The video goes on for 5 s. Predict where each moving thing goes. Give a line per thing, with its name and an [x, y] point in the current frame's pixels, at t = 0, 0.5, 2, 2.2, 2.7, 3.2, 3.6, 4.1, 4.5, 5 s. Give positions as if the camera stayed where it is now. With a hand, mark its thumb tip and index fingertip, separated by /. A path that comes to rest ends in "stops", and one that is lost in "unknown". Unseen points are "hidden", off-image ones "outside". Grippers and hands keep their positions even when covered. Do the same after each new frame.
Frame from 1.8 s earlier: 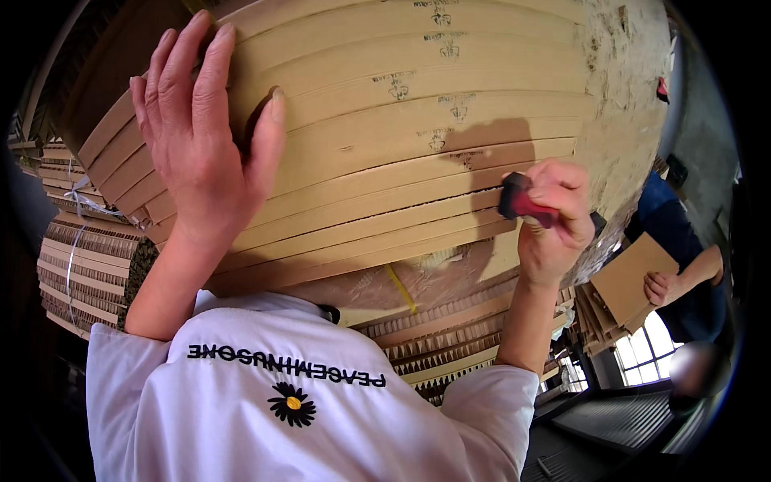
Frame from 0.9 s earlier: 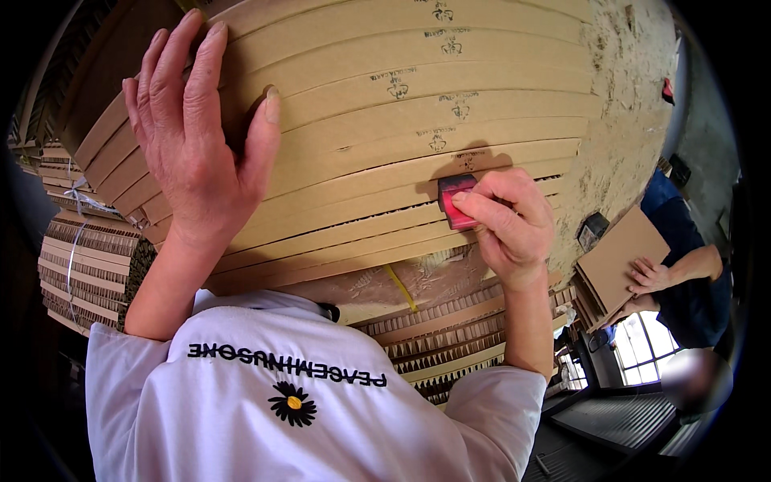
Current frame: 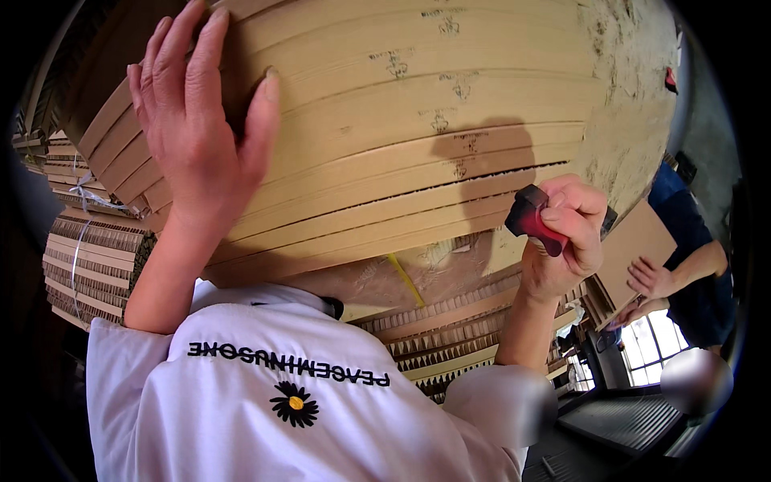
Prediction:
red and black hand stamp: [535, 219] [467, 213] [476, 227] [467, 226] [462, 223] [462, 219] [540, 226] [488, 229] [487, 226] [481, 216]
wide bunch of honeycomb cardboard strips: [349, 123] [349, 123] [349, 123] [349, 123] [349, 123] [349, 123] [349, 123] [349, 123] [349, 123] [335, 134]
left hand: [261, 77]/[243, 6] [262, 74]/[244, 6] [261, 67]/[241, 4] [261, 67]/[241, 6] [260, 66]/[240, 5] [262, 63]/[239, 5] [263, 60]/[240, 4] [259, 60]/[238, 5] [256, 62]/[230, 8] [269, 54]/[234, 7]
right hand: [512, 216]/[522, 212] [466, 220]/[470, 211] [481, 232]/[483, 225] [473, 233]/[471, 225] [473, 227]/[468, 220] [472, 223]/[467, 217] [523, 231]/[537, 223] [492, 234]/[492, 231] [496, 229]/[491, 228] [486, 219]/[488, 218]

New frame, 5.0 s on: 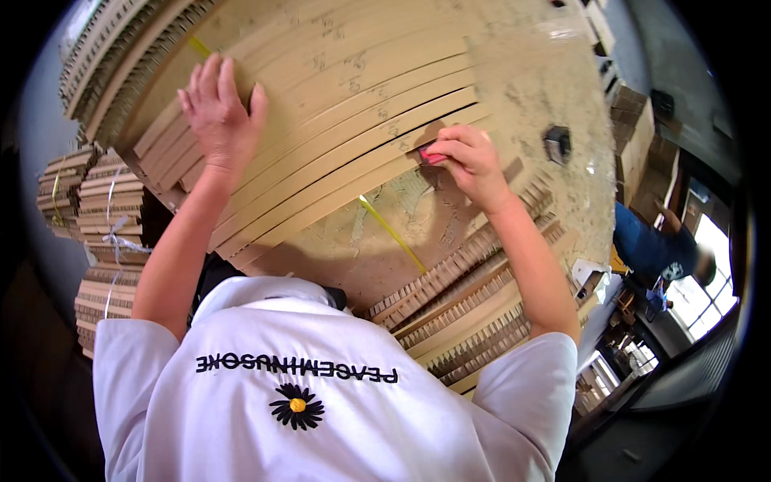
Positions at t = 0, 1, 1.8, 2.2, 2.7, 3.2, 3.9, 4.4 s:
red and black hand stamp: [431, 154] [374, 199] [315, 121] [456, 320] [441, 269] [423, 247] [466, 211] [528, 172]
wide bunch of honeycomb cardboard strips: [307, 127] [266, 113] [210, 24] stops
honeycomb cardboard strip: hidden hidden hidden [413, 227] [373, 164] [322, 108] [337, 114] [330, 107]
honeycomb cardboard strip: hidden hidden hidden hidden hidden [374, 151] [380, 140] [348, 125]
left hand: [256, 86]/[231, 59] [222, 123]/[259, 100] [198, 101]/[215, 73] [356, 215]/[368, 187] [355, 184]/[359, 142] [299, 134]/[313, 103] [339, 228]/[354, 177] [304, 201]/[310, 143]
right hand: [439, 158]/[435, 151] [380, 210]/[385, 188] [320, 129]/[329, 110] [457, 318]/[467, 309] [445, 273]/[447, 261] [429, 255]/[437, 240] [474, 214]/[472, 207] [537, 171]/[532, 168]

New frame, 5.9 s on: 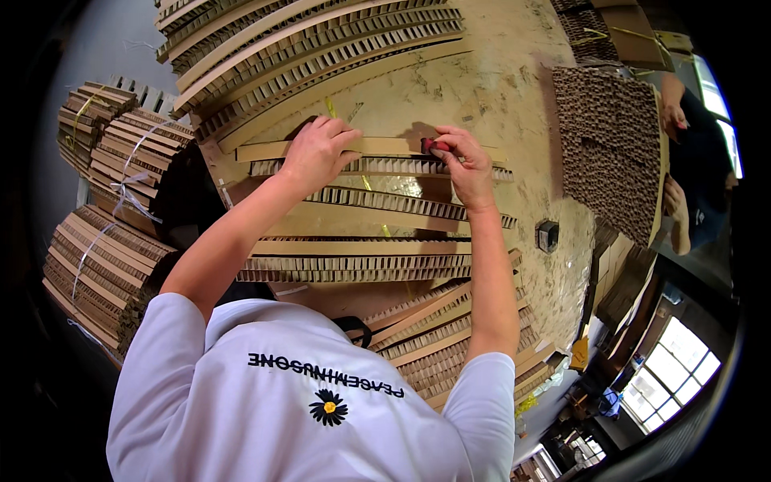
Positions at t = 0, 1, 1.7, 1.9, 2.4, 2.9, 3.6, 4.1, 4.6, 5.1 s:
red and black hand stamp: [434, 146] [427, 148] [430, 147] [504, 148] [457, 178] [445, 173] [447, 176] [444, 172] [490, 207] [472, 208]
honeycomb cardboard strip: [373, 147] [370, 148] [375, 145] [341, 55] hidden hidden hidden hidden hidden hidden
honeycomb cardboard strip: [379, 166] [379, 166] [379, 166] [379, 166] [394, 167] [390, 168] [327, 22] hidden hidden hidden
honeycomb cardboard strip: hidden hidden hidden hidden [394, 186] [394, 186] [394, 186] [383, 168] [335, 13] hidden
honeycomb cardboard strip: [379, 199] [379, 199] [379, 199] [379, 199] [379, 199] [379, 199] [379, 199] [379, 199] [379, 199] [403, 211]
left hand: [353, 155]/[358, 136] [354, 159]/[358, 137] [349, 151]/[358, 128] [349, 84]/[353, 54] [368, 180]/[378, 170] [369, 178]/[373, 169] [284, 91]/[286, 52] [342, 162]/[354, 135] [310, 39]/[313, 9] [366, 225]/[371, 209]
right hand: [437, 150]/[438, 141] [431, 152]/[433, 145] [444, 152]/[446, 142] [496, 158]/[506, 146] [459, 182]/[461, 171] [450, 177]/[450, 167] [450, 178]/[452, 172] [446, 175]/[450, 170] [488, 211]/[492, 203] [469, 213]/[475, 204]

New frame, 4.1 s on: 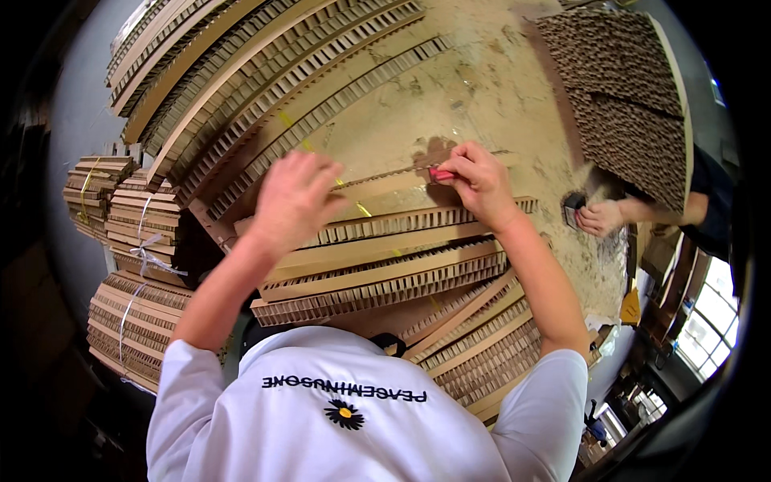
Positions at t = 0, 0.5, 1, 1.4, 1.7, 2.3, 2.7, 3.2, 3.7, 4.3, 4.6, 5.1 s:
red and black hand stamp: [441, 174] [501, 200] [481, 206] [447, 194] [438, 191] [434, 191] [449, 195] [461, 242] [456, 237] [456, 235] [468, 241] [442, 258]
honeycomb cardboard strip: [373, 187] [244, 54] hidden hidden hidden hidden hidden hidden hidden hidden hidden hidden
honeycomb cardboard strip: [385, 224] [385, 224] [404, 226] [371, 198] [370, 199] [367, 199] [353, 182] hidden hidden hidden hidden hidden
left hand: [328, 193]/[330, 163] [238, 87]/[226, 55] [372, 247]/[373, 232] [333, 211]/[337, 202] [336, 211]/[338, 203] [342, 216]/[336, 204] [327, 195]/[323, 185] [365, 260]/[367, 239] [366, 264]/[367, 245] [368, 264]/[368, 246] [360, 250]/[359, 236] [347, 269]/[350, 251]
right hand: [445, 175]/[446, 170] [500, 205]/[503, 196] [478, 212]/[483, 201] [449, 198]/[450, 188] [441, 196]/[443, 185] [436, 195]/[440, 187] [452, 200]/[455, 189] [464, 247]/[465, 237] [459, 240]/[460, 232] [459, 237]/[458, 232] [465, 248]/[466, 238] [445, 261]/[446, 253]

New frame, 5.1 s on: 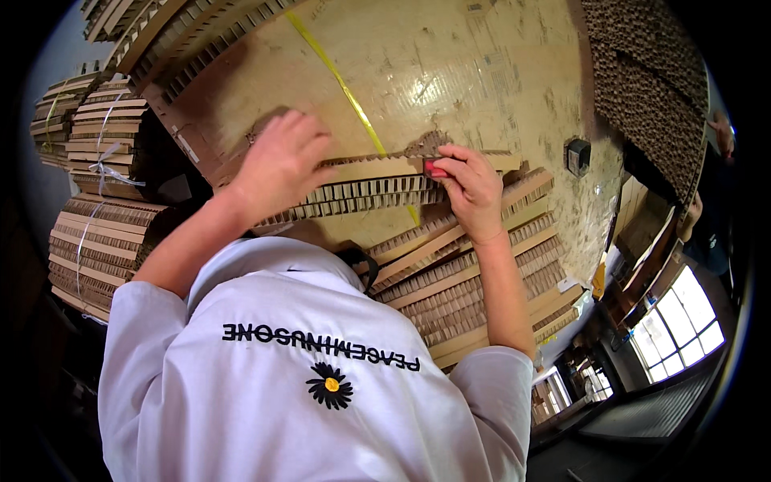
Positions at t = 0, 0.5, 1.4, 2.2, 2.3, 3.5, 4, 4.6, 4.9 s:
red and black hand stamp: [435, 167] [434, 171] [499, 171] [479, 128] [469, 119] [444, 125] [445, 126] [479, 134] [445, 124]
honeycomb cardboard strip: [364, 189] [364, 189] [364, 189] [358, 107] [359, 118] [354, 132] [352, 131] outside hidden
honeycomb cardboard strip: hidden hidden [353, 203] [365, 120] [365, 120] [361, 117] [353, 117] [357, 124] [358, 122]
left hand: [322, 165]/[329, 141] [336, 188]/[343, 164] [284, 7]/outside [331, 141]/[348, 109] [333, 145]/[351, 119] [337, 155]/[354, 133] [329, 152]/[338, 120] outside [329, 143]/[333, 109]
right hand: [437, 173]/[441, 163] [442, 174]/[439, 166] [483, 180]/[496, 170] [474, 137]/[483, 125] [468, 127]/[474, 113] [446, 131]/[448, 122] [445, 128]/[447, 123] [484, 142]/[491, 127] [446, 133]/[449, 119]

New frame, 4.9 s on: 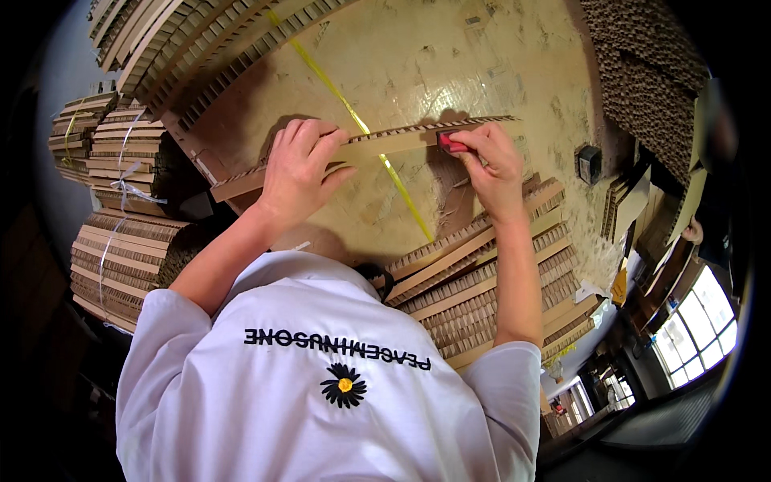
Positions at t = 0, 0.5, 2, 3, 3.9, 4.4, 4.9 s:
red and black hand stamp: [452, 142] [447, 140] [567, 292] [512, 268] [451, 205] [447, 203] [444, 201]
pair of honeycomb cardboard strips: hidden hidden [462, 271] [423, 191] [373, 208] stops
left hand: [341, 165]/[342, 133] [342, 166]/[346, 140] [361, 198]/[361, 159] [332, 181]/[356, 126] [328, 207]/[352, 188] stops
right hand: [454, 151]/[456, 137] [448, 146]/[451, 135] [566, 298]/[568, 288] [514, 269]/[516, 258] [450, 212]/[454, 201] stops

